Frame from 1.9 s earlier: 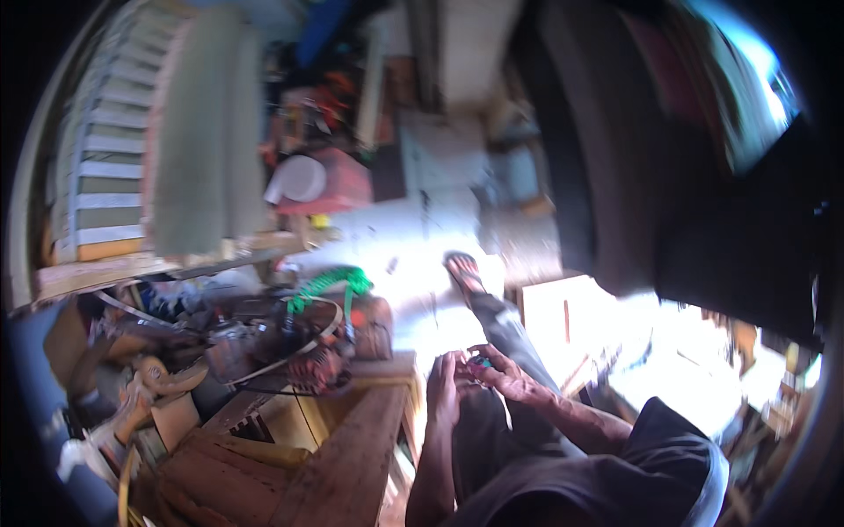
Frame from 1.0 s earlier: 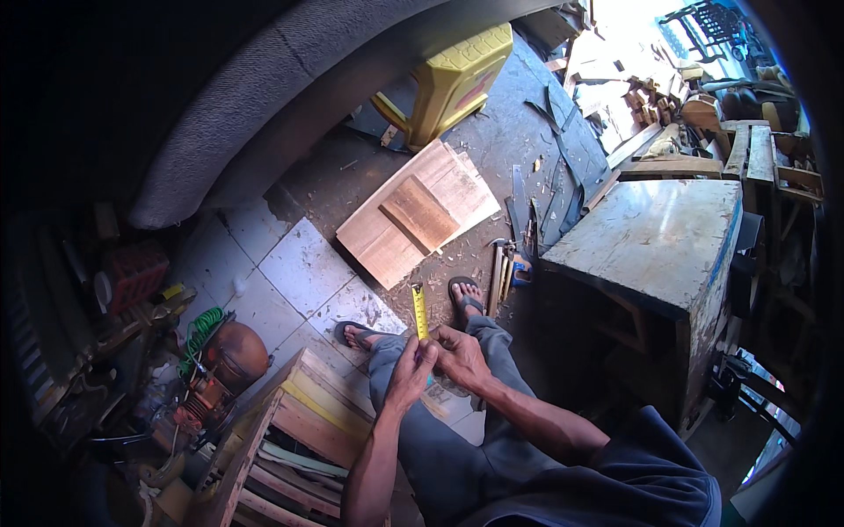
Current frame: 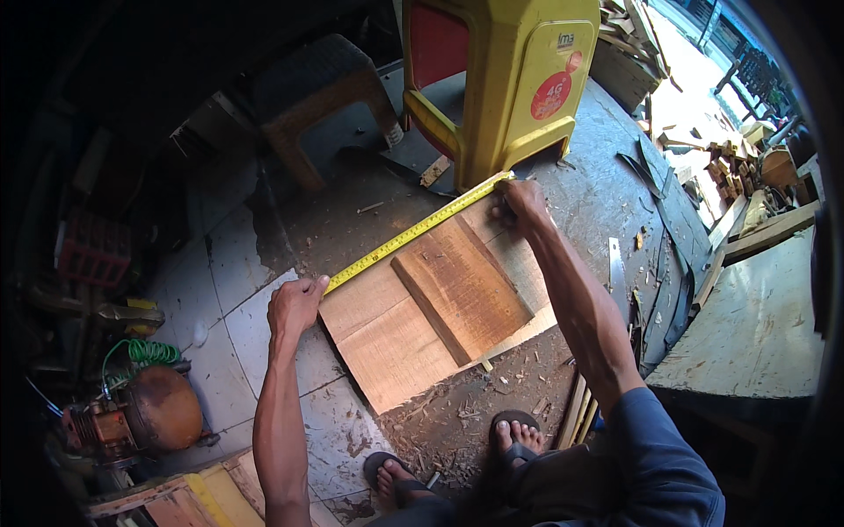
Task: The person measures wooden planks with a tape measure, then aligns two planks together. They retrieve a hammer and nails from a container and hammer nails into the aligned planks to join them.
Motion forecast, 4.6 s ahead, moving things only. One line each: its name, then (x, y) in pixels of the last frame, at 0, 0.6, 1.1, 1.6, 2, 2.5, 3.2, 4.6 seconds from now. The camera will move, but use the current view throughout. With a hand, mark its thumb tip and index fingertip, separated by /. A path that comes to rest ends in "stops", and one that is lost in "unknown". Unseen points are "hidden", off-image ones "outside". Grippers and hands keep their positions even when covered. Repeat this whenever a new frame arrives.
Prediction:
teal tape measure with yellow blade: (311, 291) (307, 313) (305, 310) (341, 362) (369, 431) (313, 321) (330, 340) (314, 382)
wooden plank panel with dark cleat: (442, 300) (442, 300) (442, 300) (458, 320) (495, 407) (492, 399) (500, 400) hidden
pale wooden plank panel: hidden hidden hidden (454, 284) (454, 284) (454, 284) (454, 284) (485, 408)
left hand: (324, 277)/(313, 298) (318, 296)/(311, 316) (316, 292)/(310, 311) (329, 318)/(345, 340) (366, 392)/(379, 403) (326, 308)/(318, 320) (338, 308)/(343, 324) (322, 360)/(319, 376)
right hand: (500, 181)/(495, 195) (508, 178)/(509, 193) (520, 170)/(522, 184) (570, 267)/(589, 263) (582, 380)/(602, 372) (572, 385)/(593, 366) (578, 382)/(599, 363) (608, 398)/(615, 382)

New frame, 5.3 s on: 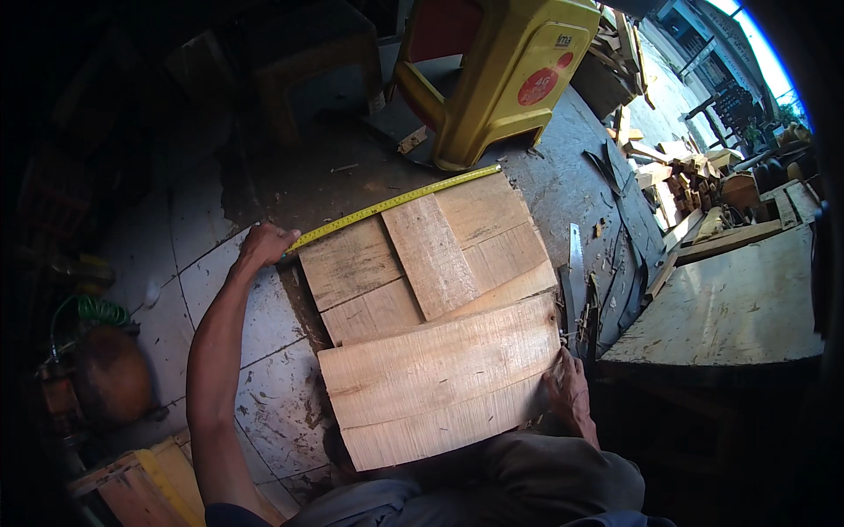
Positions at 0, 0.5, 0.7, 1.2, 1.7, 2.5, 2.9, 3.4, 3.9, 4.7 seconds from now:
teal tape measure with yellow blade: (282, 249) (279, 255) (278, 274) (289, 262) (296, 331) (292, 305) (290, 311) (308, 309) (295, 409) (304, 253)
stained wooden plank panel with pale cleat: (422, 258) (422, 258) (422, 258) (419, 234) (424, 252) (424, 252) (424, 252) (421, 253) (444, 332) (458, 387)
left hand: (298, 234)/(283, 246) (293, 238)/(281, 251) (296, 246)/(286, 266) (302, 221)/(297, 243) (310, 301)/(301, 313) (306, 280)/(289, 301) (309, 281)/(292, 302) (305, 260)/(317, 279) (266, 356)/(296, 383) (324, 238)/(303, 249)
right hand: (547, 377)/(565, 348) (551, 377)/(568, 348) (553, 309)/(568, 286) (555, 183)/(546, 192) (579, 245)/(566, 249) (543, 288)/(546, 279) (546, 284)/(546, 277) (517, 214)/(530, 222) (578, 305)/(581, 301) (572, 338)/(584, 316)

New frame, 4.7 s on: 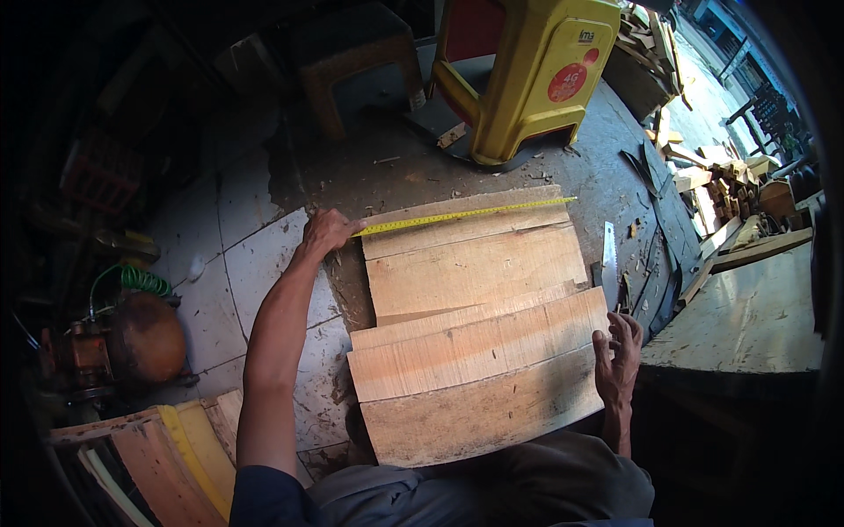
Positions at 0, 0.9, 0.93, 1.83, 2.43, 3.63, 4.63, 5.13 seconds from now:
teal tape measure with yellow blade: (346, 236) (284, 326) (279, 345) (305, 436) (326, 486) hidden hidden hidden
pale wooden plank panel: (462, 318) (462, 318) (462, 318) (441, 296) hidden hidden hidden hidden
stained wooden plank panel with pale cleat: (483, 375) (495, 386) (494, 384) (450, 360) (286, 268) stops
yellow nail container: hidden hidden hidden hidden hidden (133, 258) (133, 258) (144, 232)
left hand: (366, 224)/(345, 234) (256, 290)/(250, 287) (255, 307)/(247, 303) (306, 378)/(336, 361) (193, 320)/(192, 314) (224, 316)/(222, 326) (219, 316)/(215, 336) (219, 313)/(216, 334)
right hand: (598, 335)/(611, 314) (621, 334)/(631, 321) (621, 334)/(631, 322) (584, 334)/(560, 328) (448, 212)/(439, 201) (221, 252)/(226, 237) (153, 226)/(151, 225) (157, 227)/(158, 215)

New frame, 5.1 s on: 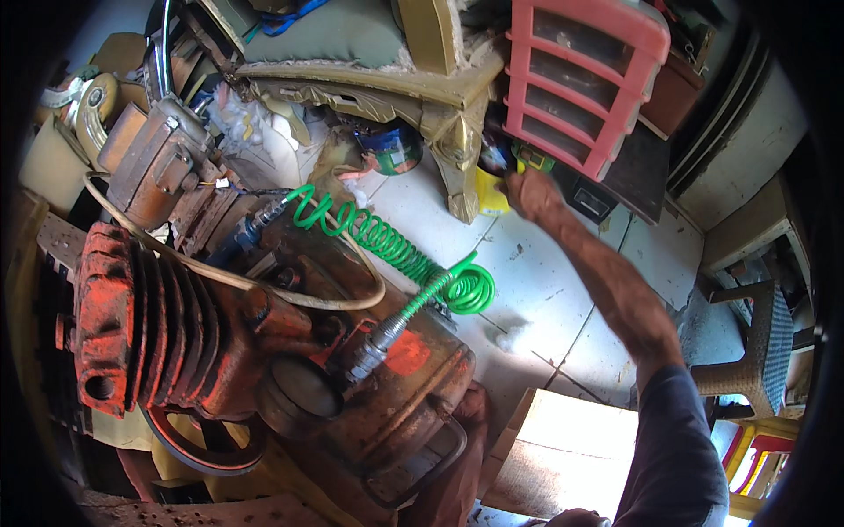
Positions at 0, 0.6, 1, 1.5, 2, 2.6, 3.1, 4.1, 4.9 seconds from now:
yellow nail container: (491, 188) (538, 316) (548, 356) (548, 356) (541, 356) (539, 351) (674, 456) outside outside
small plastic bottle: (493, 155) (525, 295) (545, 324) (629, 269) stops
slim white utility knife: hidden hidden (548, 353) (548, 353) (548, 353) (548, 353) (565, 519) outside hidden
left hand: (462, 377)/(431, 380) (458, 377)/(429, 382) (453, 369)/(418, 375) (457, 370)/(419, 373) (456, 370)/(420, 373) (452, 370)/(413, 372) (444, 354)/(405, 357) outside outside
right hand: (499, 195)/(512, 183) (567, 358)/(576, 341) (550, 352)/(561, 305) (640, 270)/(664, 244) (551, 357)/(537, 337) (570, 355)/(581, 338) (688, 498)/(695, 466) outside unknown

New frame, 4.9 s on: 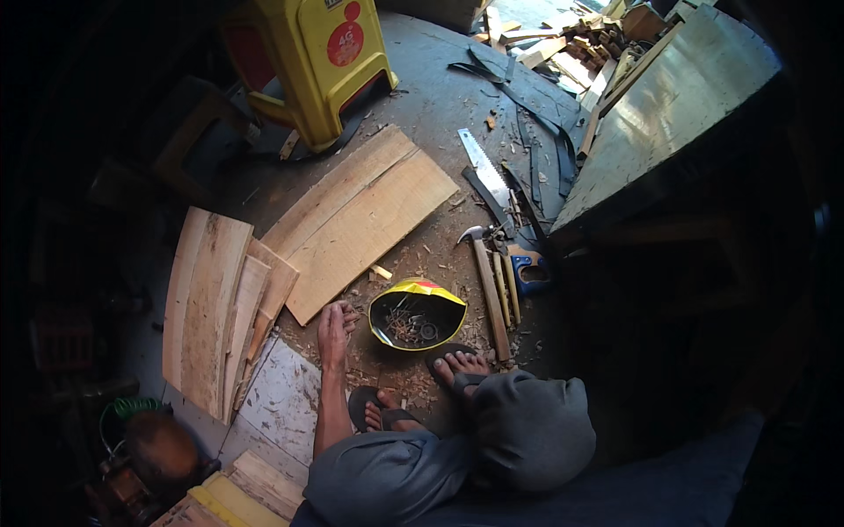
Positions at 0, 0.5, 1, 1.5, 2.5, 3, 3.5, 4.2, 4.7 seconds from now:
wooden plank panel with dark cleat: (269, 295) (269, 295) (269, 295) (269, 295) (269, 295) (269, 295) (269, 295) (269, 295) (235, 314)
pale wooden plank panel: (245, 316) (245, 316) (245, 316) (245, 316) (245, 316) (245, 316) (245, 316) (245, 316) (196, 340)
stained wooden plank panel with pale cleat: (206, 310) (206, 310) (206, 310) (206, 310) (206, 310) (206, 310) (206, 310) (201, 319) (173, 311)
light wooden plank panel with cleat: (359, 221) (359, 221) (359, 221) (359, 221) (359, 221) (359, 221) (359, 221) (339, 228) (351, 208)
yellow nail container: (417, 315) (403, 314) (387, 287) (404, 322) (413, 312) (416, 313) (488, 293) stops
left hand: (333, 305)/(346, 303) (351, 298)/(372, 285) (327, 291)/(349, 275) (344, 318)/(366, 298) (364, 340)/(373, 336) (373, 330)/(376, 317) (428, 313)/(421, 298) (231, 352)/(194, 331) (227, 339)/(198, 319)

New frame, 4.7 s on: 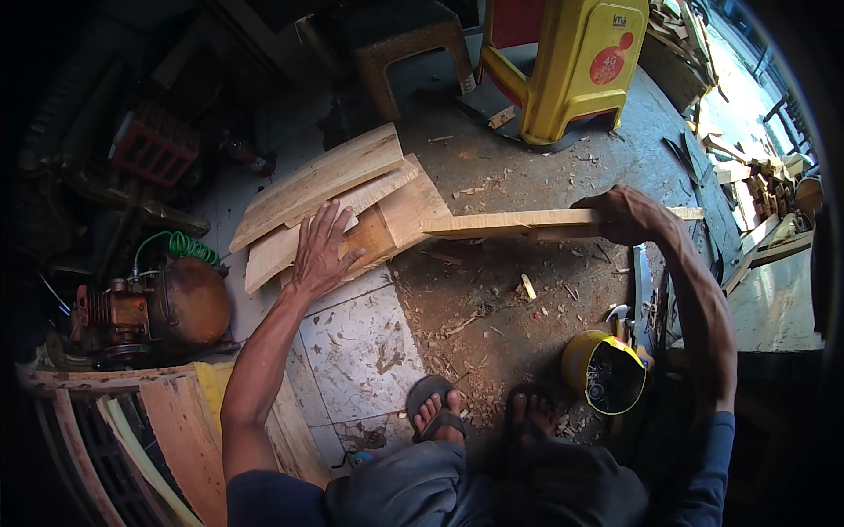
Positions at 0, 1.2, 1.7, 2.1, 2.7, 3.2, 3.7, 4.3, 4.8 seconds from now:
wooden plank panel with dark cleat: (376, 231) (374, 235) (330, 207) (353, 207) (377, 250) (359, 161) (442, 262) (381, 361) (418, 358)
pale wooden plank panel: (323, 227) (325, 228) (306, 185) (299, 211) (286, 260) stops
stained wooden plank panel with pale cleat: (316, 184) (317, 181) (300, 165) (230, 233) stops
light wooden plank panel with cleat: (561, 223) (585, 215) (585, 212) (589, 213) (542, 226) (627, 99) (542, 99) (487, 172) (483, 154)
left hand: (354, 248)/(338, 209) (396, 275)/(407, 234) (348, 205)/(334, 171) (345, 178)/(323, 156) (384, 229)/(352, 210) (251, 165)/(289, 136) (315, 141)/(382, 129) (242, 143)/(313, 98) (249, 168)/(297, 128)
right hand: (600, 227)/(576, 212) (605, 220)/(618, 208) (605, 221)/(617, 207) (608, 218)/(607, 189) (562, 231)/(550, 192) (704, 192)/(712, 135) (755, 204)/(777, 180) (638, 233)/(613, 240) (643, 147)/(634, 121)

